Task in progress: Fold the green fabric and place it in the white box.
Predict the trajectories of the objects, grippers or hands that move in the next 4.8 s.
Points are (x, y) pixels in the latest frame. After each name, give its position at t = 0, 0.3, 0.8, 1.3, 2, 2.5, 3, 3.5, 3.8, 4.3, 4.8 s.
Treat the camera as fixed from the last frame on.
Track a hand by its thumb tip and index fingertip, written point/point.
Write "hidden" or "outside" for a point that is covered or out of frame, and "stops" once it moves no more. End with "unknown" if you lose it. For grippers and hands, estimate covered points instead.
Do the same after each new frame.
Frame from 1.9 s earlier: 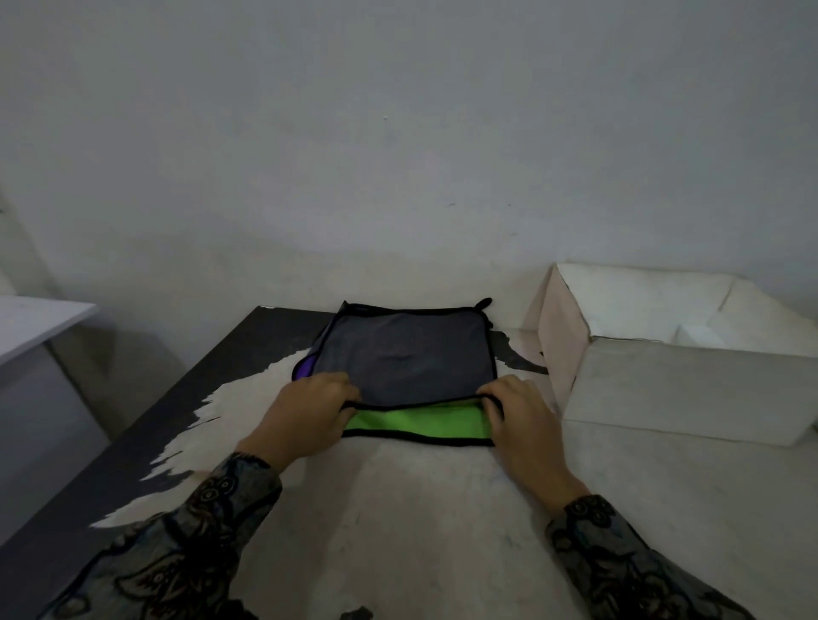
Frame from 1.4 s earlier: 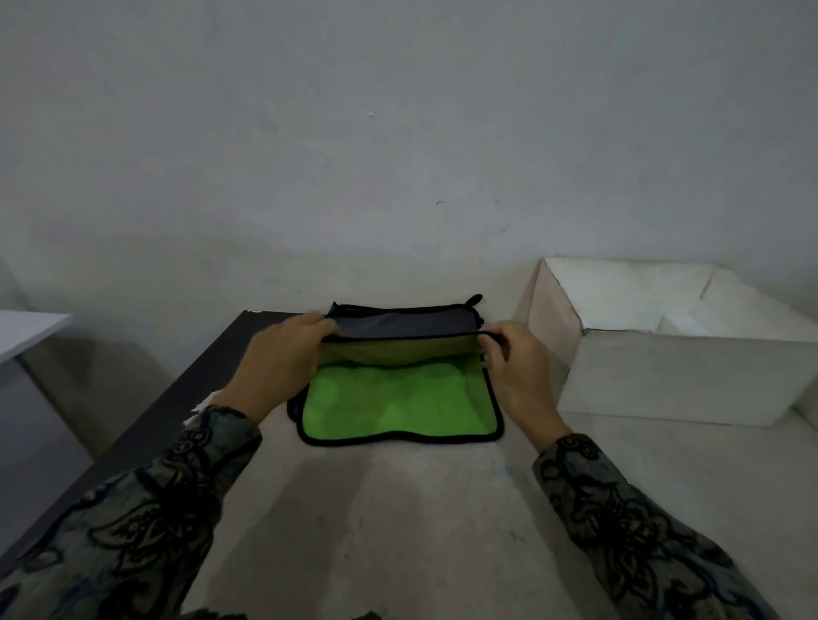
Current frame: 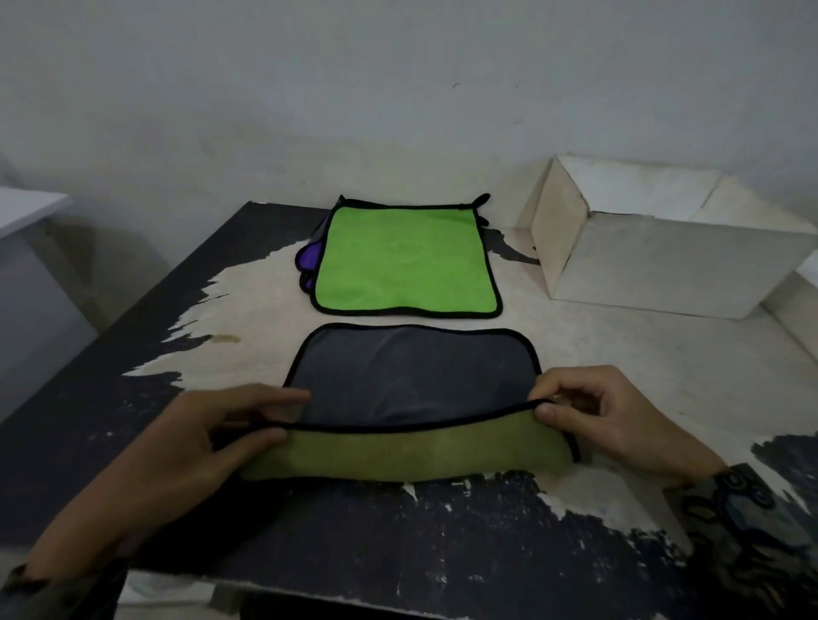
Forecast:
olive green and gray cloth: (412, 407) (419, 392) (424, 372) (420, 372) (424, 362) (409, 359) (411, 358) (427, 381) (448, 369) (482, 360) (486, 367)
left hand: (281, 436)/(312, 397) (314, 356)/(322, 324) (338, 315)/(341, 301) (341, 328)/(334, 323) (328, 324)/(325, 277) (318, 320)/(325, 328) (323, 333)/(331, 312) (414, 315)/(434, 290) (444, 309)/(461, 285) (460, 350)/(469, 331) (455, 364)/(466, 329)
right hand: (536, 406)/(527, 413) (539, 363)/(526, 369) (529, 326)/(522, 336) (514, 336)/(511, 333) (512, 327)/(508, 318) (489, 370)/(485, 323) (489, 370)/(482, 325) (433, 303)/(415, 319) (462, 300)/(450, 313) (528, 323)/(509, 321) (526, 340)/(538, 334)

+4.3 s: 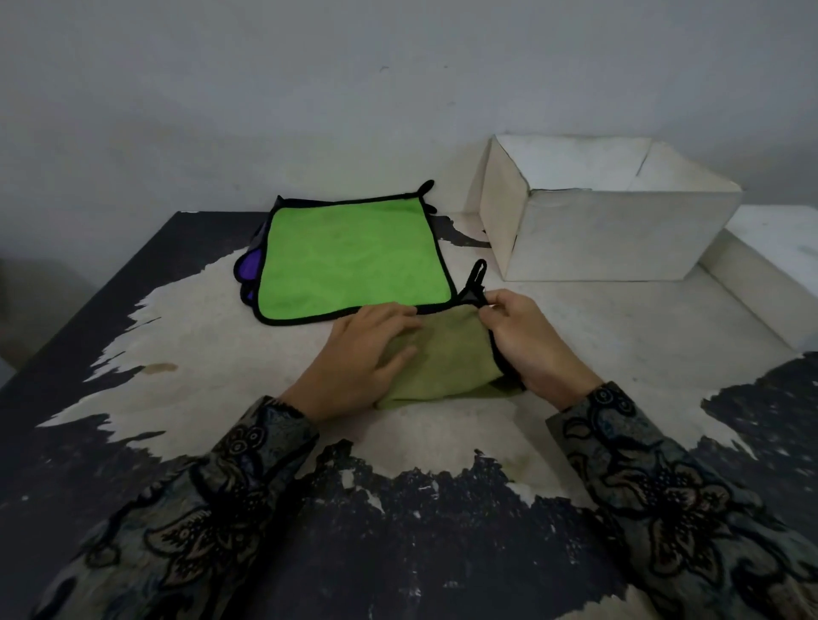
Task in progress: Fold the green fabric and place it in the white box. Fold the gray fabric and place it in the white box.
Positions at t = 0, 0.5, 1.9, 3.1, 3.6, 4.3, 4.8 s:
olive green and gray cloth: (441, 354) (446, 359) (559, 159) (543, 203) (537, 214) (541, 189) (541, 189)
left hand: (415, 348)/(424, 326) (412, 363)/(422, 324) (501, 174)/(513, 137) (519, 183)/(522, 173) (510, 203)/(513, 186) (482, 114)/(491, 114) (388, 281)/(383, 264)
right hand: (482, 310)/(464, 310) (482, 328)/(495, 320) (600, 139)/(587, 127) (572, 190)/(555, 188) (585, 199)/(563, 200) (554, 101)/(548, 102) (446, 255)/(444, 245)

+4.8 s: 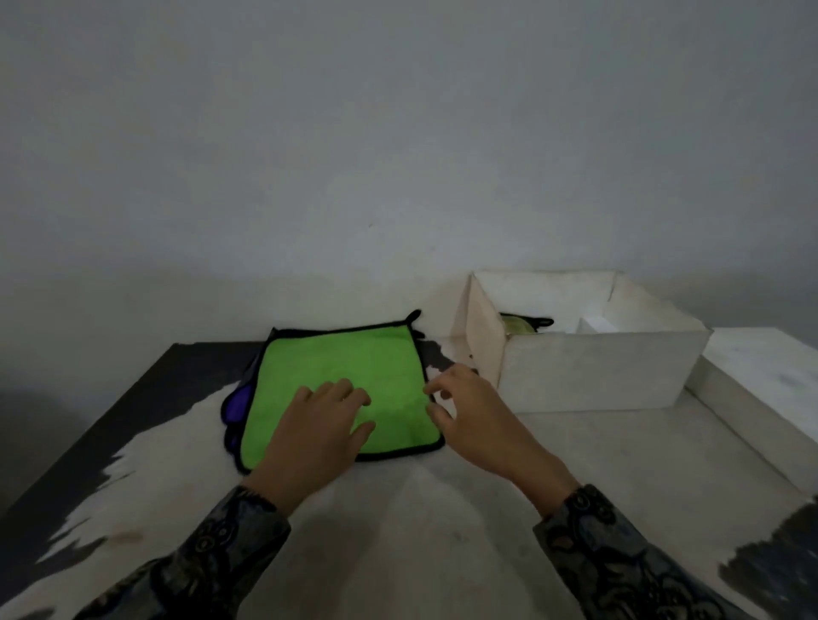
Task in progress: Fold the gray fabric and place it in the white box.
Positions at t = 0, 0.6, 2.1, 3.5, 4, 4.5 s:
bright green and gray cloth: (340, 378) (331, 395) (331, 570) (349, 501) (349, 505) (335, 509)
left hand: (370, 430)/(365, 411) (277, 469)/(283, 462) outside (247, 476)/(239, 466) (252, 470)/(237, 445) (247, 461)/(267, 444)
right hand: (426, 403)/(425, 391) (413, 431)/(416, 446) (459, 558)/(451, 569) (424, 445)/(427, 445) (440, 441)/(437, 433) (393, 492)/(390, 476)

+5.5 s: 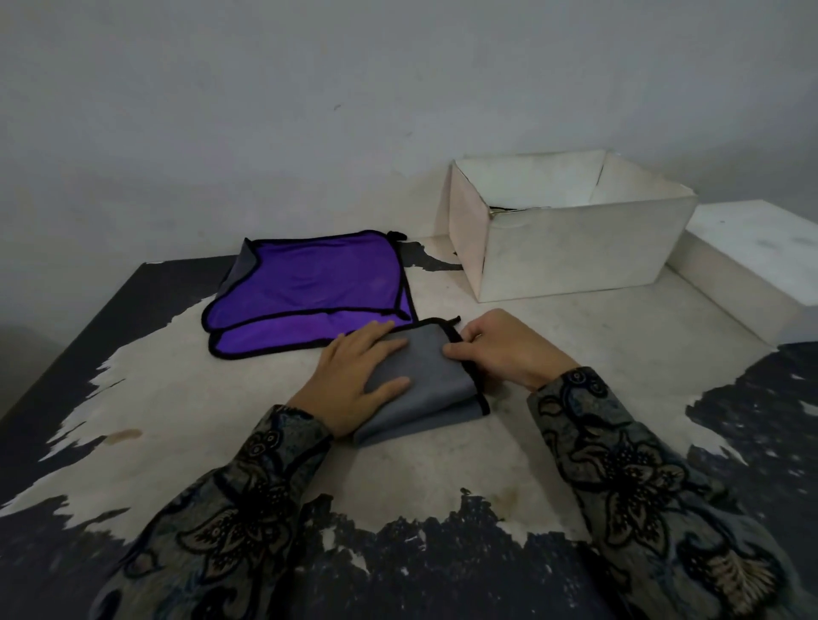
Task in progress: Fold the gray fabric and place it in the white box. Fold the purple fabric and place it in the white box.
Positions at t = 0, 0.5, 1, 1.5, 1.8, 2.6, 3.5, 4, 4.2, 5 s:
bright green and gray cloth: (417, 380) (420, 380) (421, 336) (503, 170) (565, 109) (572, 214) (559, 204) stops
left hand: (409, 376)/(407, 338) (417, 395)/(409, 335) (401, 339)/(372, 276) (453, 194)/(461, 162) (528, 138)/(529, 106) (552, 221)/(547, 210) (571, 169)/(552, 179) (486, 186)/(470, 208) (418, 265)/(402, 283) (222, 342)/(223, 329)
right hand: (443, 348)/(472, 363) (443, 359)/(446, 345) (450, 299)/(443, 296) (536, 174)/(539, 117) (600, 124)/(595, 81) (601, 213)/(592, 206) (598, 177)/(599, 179) (558, 184)/(564, 190) (492, 248)/(489, 250) (388, 311)/(402, 312)

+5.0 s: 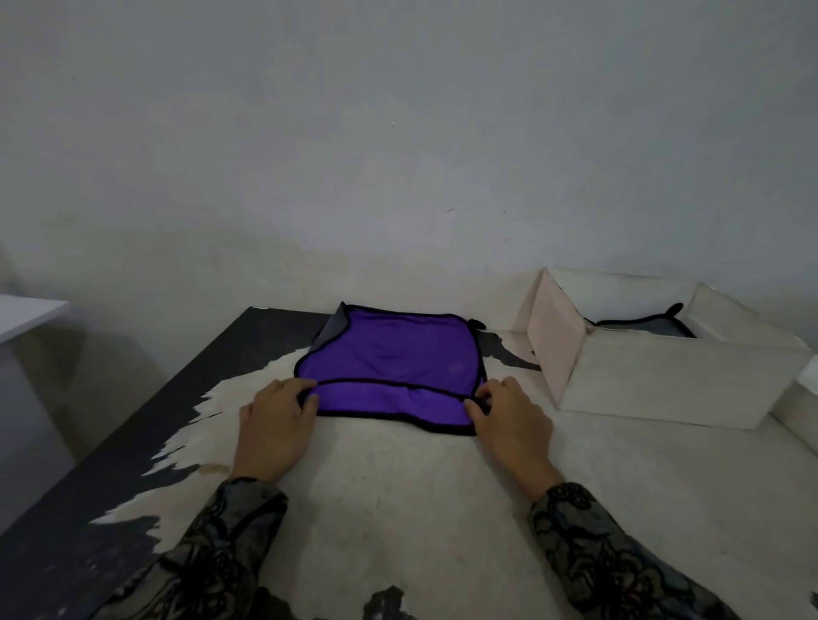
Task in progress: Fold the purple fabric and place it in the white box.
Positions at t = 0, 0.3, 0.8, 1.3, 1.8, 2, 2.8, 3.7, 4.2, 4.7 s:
purple and gray cloth: (396, 350) (396, 350) (391, 344) (391, 356) (395, 360) (398, 359) (404, 409) (403, 460) (421, 398) (423, 536)
lighter purple cloth: (394, 403) (394, 403) (394, 403) (394, 403) (394, 403) (394, 403) (411, 359) (411, 429) stops
left hand: (312, 394)/(313, 381) (311, 391)/(309, 376) (322, 388)/(314, 363) (354, 398)/(356, 369) (313, 384)/(325, 376) (303, 369)/(315, 364) (281, 452)/(303, 449) (295, 521)/(293, 533) (283, 352)/(299, 364) outside
right hand: (467, 396)/(479, 399) (473, 389)/(478, 398) (470, 369)/(466, 375) (467, 394)/(467, 401) (489, 409)/(491, 413) (494, 401)/(496, 405) (551, 439)/(547, 448) (526, 475)/(523, 486) (584, 361)/(579, 373) (573, 559)/(583, 587)

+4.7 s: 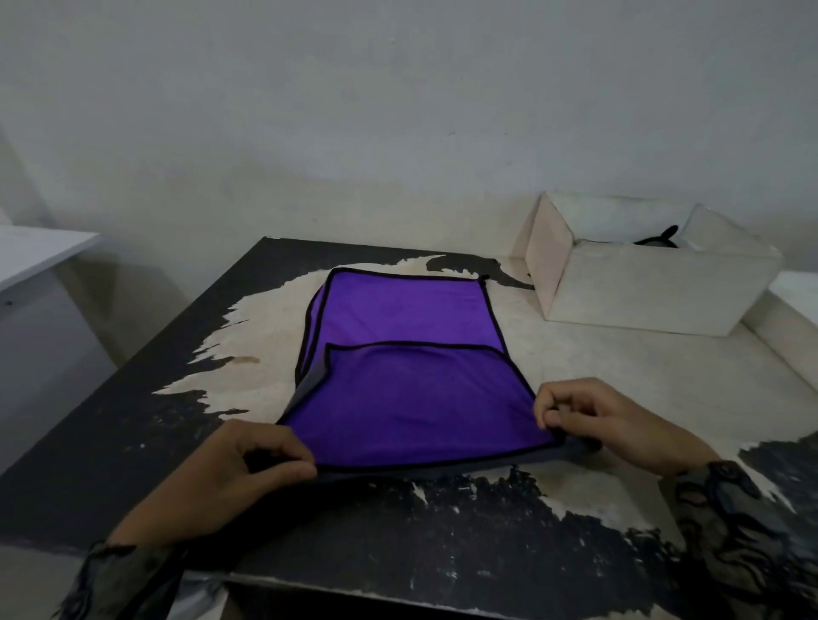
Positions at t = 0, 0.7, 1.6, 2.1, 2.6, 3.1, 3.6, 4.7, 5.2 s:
purple and gray cloth: (419, 407) (415, 447) (405, 432) (414, 435) (416, 433) (416, 435) (409, 474) (417, 415) (418, 402)
left hand: (322, 467)/(319, 471) (342, 375)/(332, 363) (303, 360)/(310, 347) (300, 358)/(315, 344) (304, 345)/(315, 332) (278, 358)/(288, 333) (257, 519)/(273, 496) (275, 369)/(275, 363) (296, 382)/(293, 357)
right hand: (539, 416)/(545, 433) (500, 361)/(499, 354) (518, 445)/(503, 427) (543, 493)/(559, 493) (489, 354)/(492, 341) (528, 369)/(526, 369) (573, 509)/(564, 500) (554, 370)/(559, 371) (541, 375)/(546, 347)

